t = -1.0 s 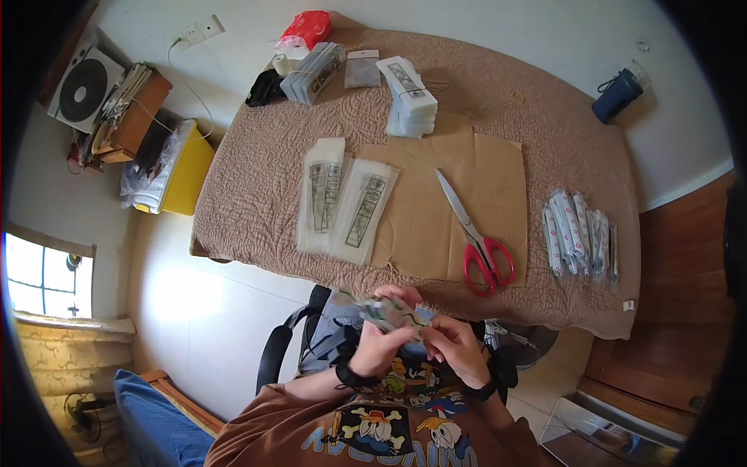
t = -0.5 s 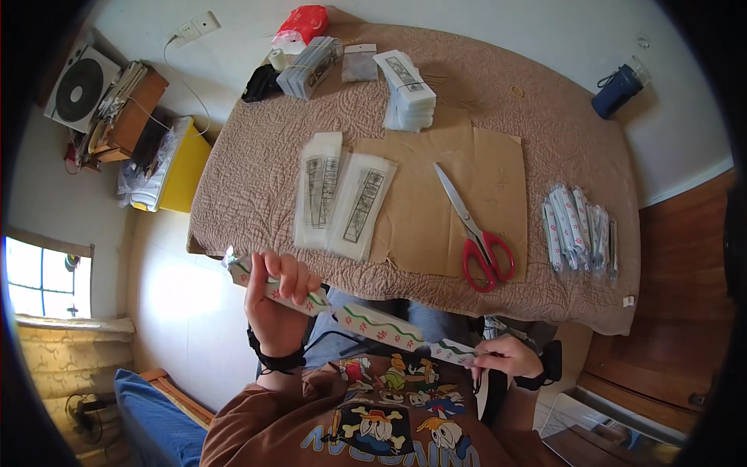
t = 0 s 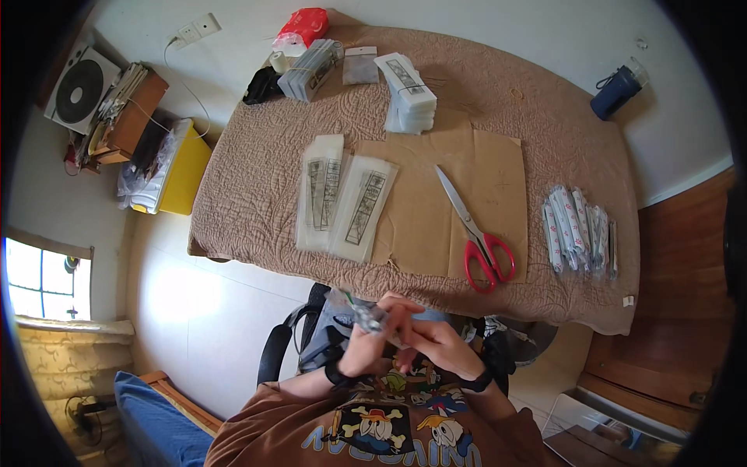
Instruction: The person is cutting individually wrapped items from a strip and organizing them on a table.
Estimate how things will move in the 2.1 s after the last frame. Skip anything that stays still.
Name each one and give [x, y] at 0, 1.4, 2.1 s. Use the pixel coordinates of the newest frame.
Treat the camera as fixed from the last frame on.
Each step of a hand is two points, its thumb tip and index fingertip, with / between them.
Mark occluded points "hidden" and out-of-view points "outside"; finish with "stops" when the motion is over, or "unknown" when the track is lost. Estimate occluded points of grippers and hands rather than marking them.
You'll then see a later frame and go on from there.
strip of wrapped items with green and red print: [371, 316] [352, 309] [353, 291]
red-handled scissors: [476, 233] [476, 233] [422, 353]
left hand: [389, 310]/[410, 304] [353, 296]/[370, 301] [349, 283]/[363, 283]
right hand: [409, 338]/[396, 341] [503, 275]/[510, 256] [431, 410]/[413, 352]

